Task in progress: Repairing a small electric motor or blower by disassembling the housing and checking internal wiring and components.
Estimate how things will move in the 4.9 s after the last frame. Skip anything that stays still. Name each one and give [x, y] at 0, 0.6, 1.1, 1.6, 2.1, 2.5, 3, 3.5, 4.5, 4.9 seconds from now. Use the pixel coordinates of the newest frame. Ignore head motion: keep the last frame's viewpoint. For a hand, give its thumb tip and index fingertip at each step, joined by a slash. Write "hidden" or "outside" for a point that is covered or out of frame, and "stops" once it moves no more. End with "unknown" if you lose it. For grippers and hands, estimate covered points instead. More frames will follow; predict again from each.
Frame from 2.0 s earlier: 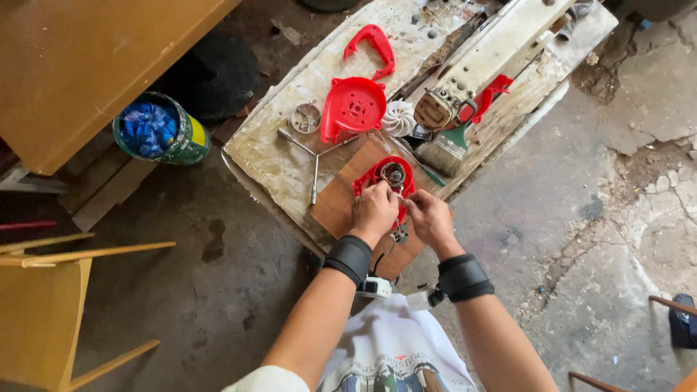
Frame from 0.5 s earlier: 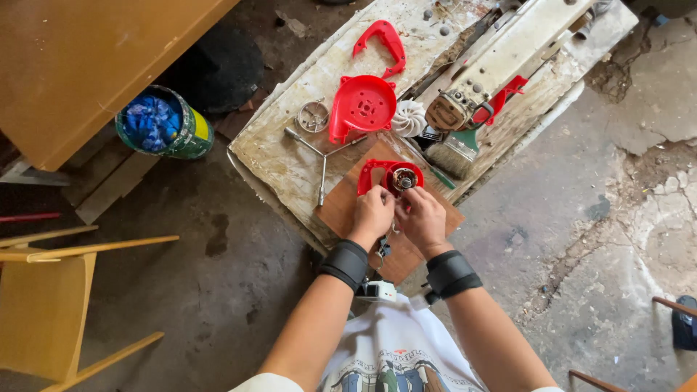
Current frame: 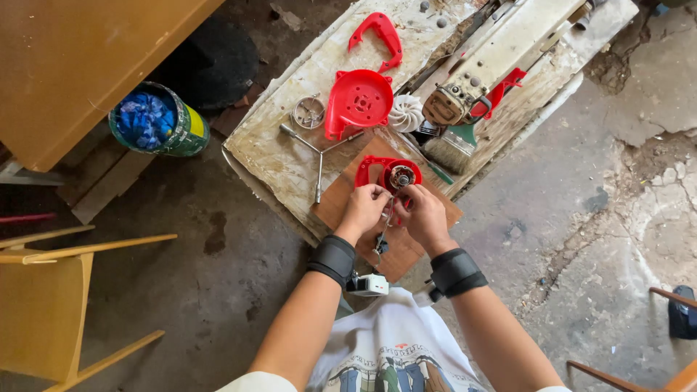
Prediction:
left hand: [388, 192]/[388, 195] [390, 194]/[388, 197] [383, 193]/[384, 195] [374, 184]/[377, 184] [393, 211]/[389, 208] [386, 198]/[392, 200] [382, 188]/[390, 187] [389, 195]/[389, 200] [407, 212]/[401, 213] [428, 209]/[431, 210]
right hand: [396, 203]/[400, 194] [395, 202]/[401, 196] [410, 197]/[410, 193] [388, 224]/[393, 213] [398, 210]/[398, 205] [396, 212]/[399, 205] [377, 226]/[380, 200] [388, 206]/[389, 193] [404, 223]/[406, 211] [430, 217]/[436, 216]

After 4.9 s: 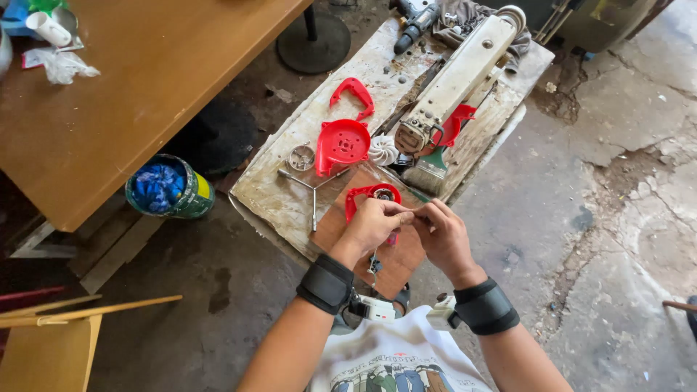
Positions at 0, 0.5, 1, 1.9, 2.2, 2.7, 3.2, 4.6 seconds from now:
red blower housing with motor: [372, 197] [381, 208] [381, 208] [381, 208] [381, 208] [383, 208] stops
left hand: [411, 215]/[414, 216] [431, 228]/[422, 235] [378, 241]/[376, 237] [323, 251]/[321, 247] [332, 229]/[331, 227] [382, 226]/[381, 196] [385, 237]/[382, 199] [391, 234]/[378, 194]
right hand: [411, 218]/[416, 216] [432, 238]/[431, 225] [450, 223]/[443, 219] [463, 235]/[466, 237] [466, 240]/[464, 238] [445, 240]/[445, 239] [507, 236]/[516, 223] [502, 222]/[512, 197]

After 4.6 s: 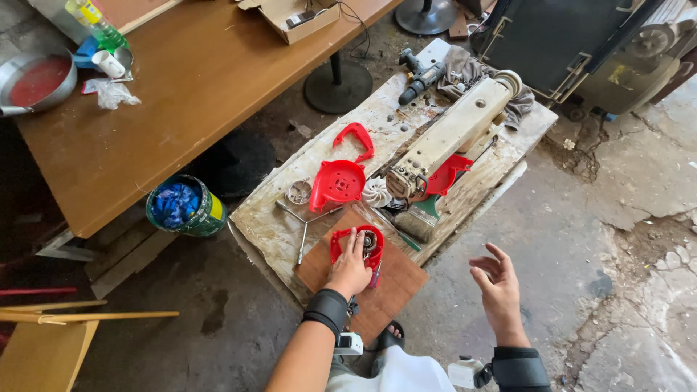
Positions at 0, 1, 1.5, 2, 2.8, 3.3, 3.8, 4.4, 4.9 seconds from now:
black switch with white wires: [353, 307] [353, 307] [353, 307] [360, 291] [344, 307] [314, 254] [300, 242] hidden hidden
left hand: [368, 270]/[359, 230] [291, 293]/[290, 284] [228, 368]/[233, 387] [228, 335]/[232, 346] [346, 330]/[350, 310] [309, 266]/[315, 263] [296, 240]/[295, 238] [357, 271]/[355, 227] [359, 265]/[360, 225]
right hand: [474, 269]/[487, 246] [454, 261]/[468, 233] [407, 264]/[404, 258] [354, 304]/[368, 291] [355, 296]/[362, 292] [379, 252]/[384, 247] [372, 249]/[370, 231] [367, 252]/[374, 227] [367, 252]/[366, 228]

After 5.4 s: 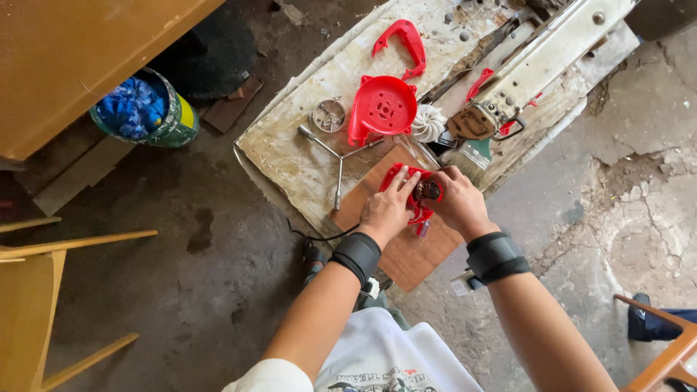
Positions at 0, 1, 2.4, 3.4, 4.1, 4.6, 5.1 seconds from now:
black switch with white wires: hidden [374, 234] [393, 238] [393, 233] [402, 235] [400, 238] [403, 228]
small red-handled screwdriver: [423, 228] [423, 228] [414, 246] [415, 250] [420, 252] [419, 254] [424, 246]
left hand: [411, 216]/[417, 171] [367, 228]/[368, 224] [393, 241]/[392, 229] [393, 237]/[394, 218] [401, 239]/[398, 228] [399, 246]/[408, 229] [403, 233]/[401, 220]
right hand: [424, 205]/[428, 176] [448, 233]/[461, 217] [411, 252]/[410, 241] [411, 255]/[414, 234] [414, 257]/[416, 246] [415, 259]/[416, 253] [418, 252]/[422, 246]

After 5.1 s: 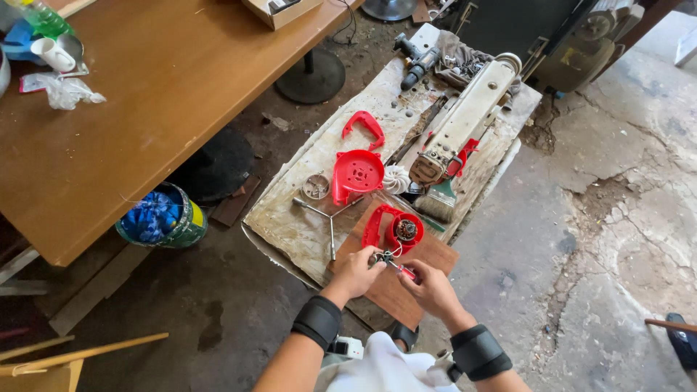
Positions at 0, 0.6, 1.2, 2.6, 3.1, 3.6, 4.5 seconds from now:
small red-handled screwdriver: [405, 271] [414, 259] [416, 252] [410, 252] [415, 257] [412, 256] [420, 258]
left hand: [383, 263]/[380, 254] [386, 256]/[385, 245] [384, 257]/[382, 237] [392, 264]/[383, 248] [395, 266]/[383, 249] stops
right hand: [399, 276]/[403, 272] [412, 264]/[411, 251] [411, 258]/[416, 246] [406, 259]/[411, 247] [412, 262]/[416, 254] [409, 258]/[412, 260] [414, 264]/[419, 252]

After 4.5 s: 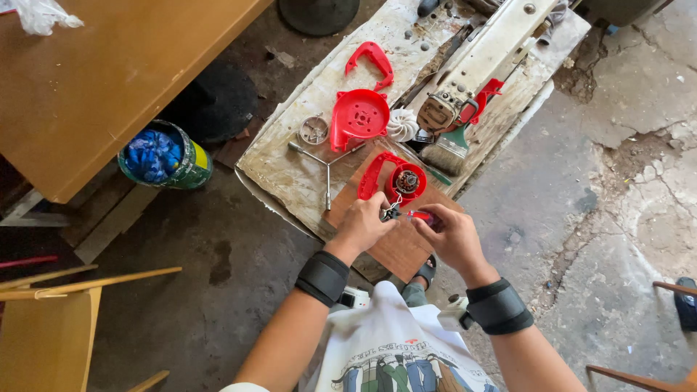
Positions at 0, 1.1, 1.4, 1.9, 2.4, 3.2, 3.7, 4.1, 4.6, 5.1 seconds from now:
right hand: [414, 222]/[420, 210] [413, 208]/[417, 231] [410, 222]/[410, 207] [411, 220]/[419, 214] [413, 210]/[417, 225] [411, 222]/[418, 214] [413, 214]/[417, 230] [412, 217]/[418, 229] [410, 225]/[416, 211] [413, 225]/[410, 208]

